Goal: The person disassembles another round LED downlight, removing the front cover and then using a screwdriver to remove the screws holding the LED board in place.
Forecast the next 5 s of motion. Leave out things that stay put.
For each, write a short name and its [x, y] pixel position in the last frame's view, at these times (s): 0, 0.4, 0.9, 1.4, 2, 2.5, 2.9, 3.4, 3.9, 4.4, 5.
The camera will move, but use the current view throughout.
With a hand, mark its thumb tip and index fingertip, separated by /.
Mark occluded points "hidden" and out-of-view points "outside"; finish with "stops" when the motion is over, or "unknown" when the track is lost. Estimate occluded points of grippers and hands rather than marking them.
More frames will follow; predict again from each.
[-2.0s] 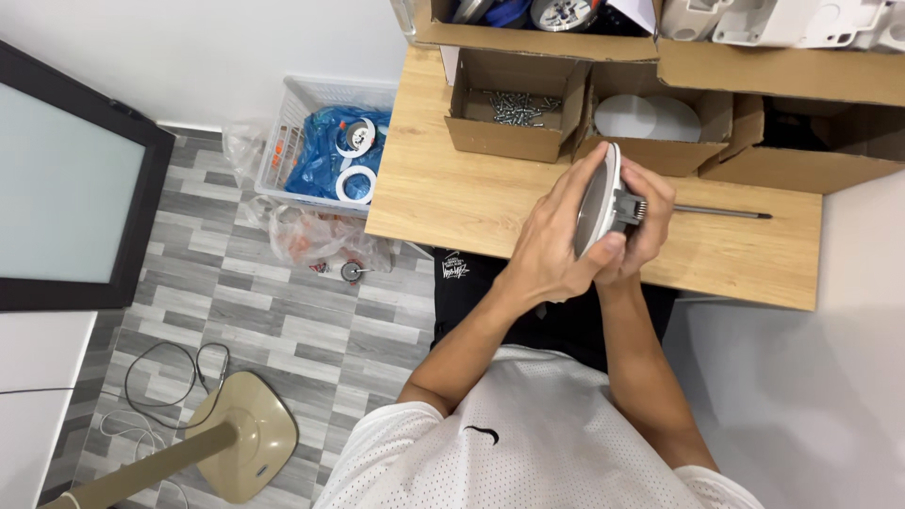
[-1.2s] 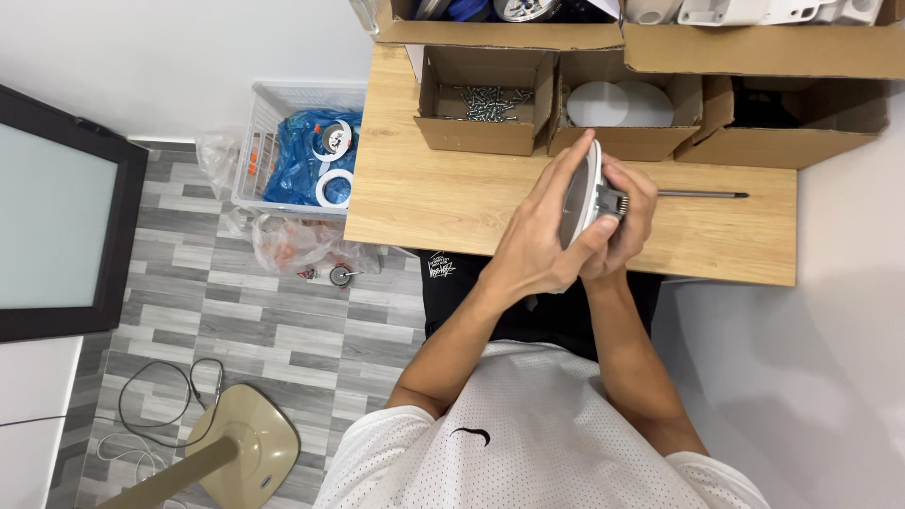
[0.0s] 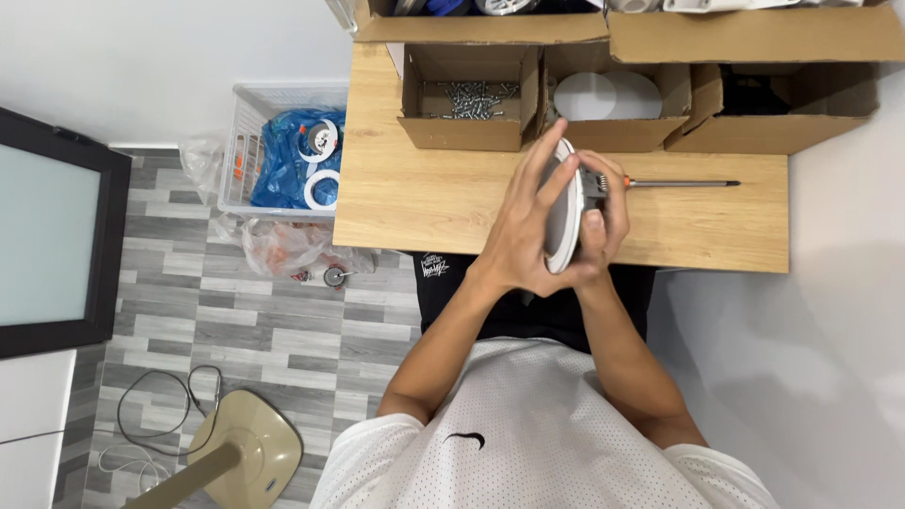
white round downlight cover: [564, 206] [559, 203] [565, 206] [549, 194] [523, 195] [472, 197] stops
grey downlight housing with LED board: [591, 198] [585, 206] [592, 188] [570, 198] [572, 190] [589, 197] [583, 214] [564, 229] stops
orange-handled screwdriver: [636, 184] [636, 184] [636, 184] [636, 184] [636, 184] [636, 184] [636, 184] [636, 184] [631, 167] [714, 190] [666, 170]
left hand: [605, 292]/[581, 163] [595, 249]/[575, 146] [603, 298]/[585, 169] [574, 217]/[562, 144] [546, 227]/[538, 143] [460, 212]/[436, 159] [449, 207]/[448, 179] [593, 277]/[542, 185] [589, 263]/[545, 187] [590, 267]/[554, 191] [591, 269]/[554, 193]
right hand: [596, 223]/[585, 166] [576, 247]/[588, 175] [600, 221]/[570, 170] [553, 253]/[577, 171] [593, 202]/[580, 150] [654, 189]/[579, 154] [644, 199]/[579, 178] [627, 217]/[574, 207] [608, 191]/[612, 170] [780, 211]/[792, 188] [707, 201]/[758, 182]

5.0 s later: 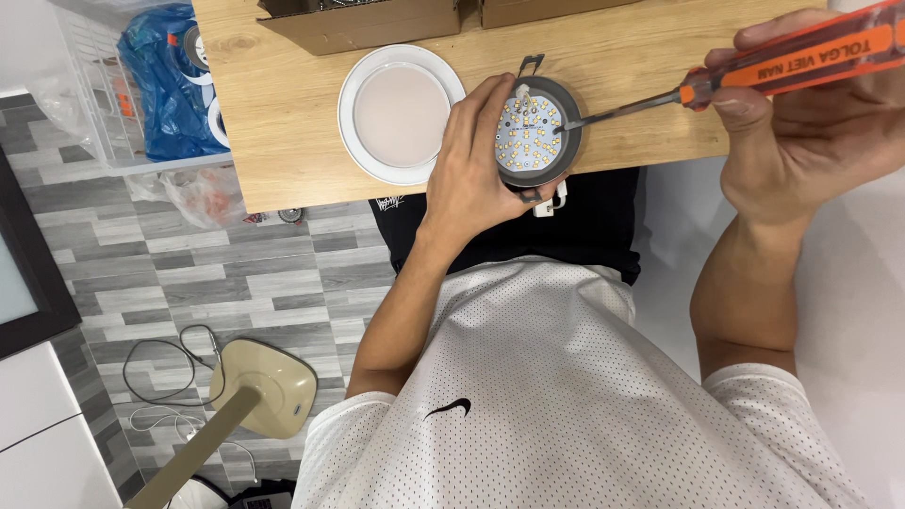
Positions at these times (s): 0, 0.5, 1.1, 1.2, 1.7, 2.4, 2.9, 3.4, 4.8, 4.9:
orange-handled screwdriver: [714, 88] [710, 91] [681, 94] [676, 91] [680, 94] [645, 130] [625, 140] [613, 155] [581, 139] [576, 132]
right hand: [736, 82]/[821, 40] [725, 92]/[811, 40] [647, 82]/[834, 2] [662, 84]/outside [686, 82]/[844, 7] [664, 127]/[841, 37] [648, 141]/[805, 43] [618, 152]/[773, 61] [584, 130]/[731, 43] [606, 119]/[722, 12]

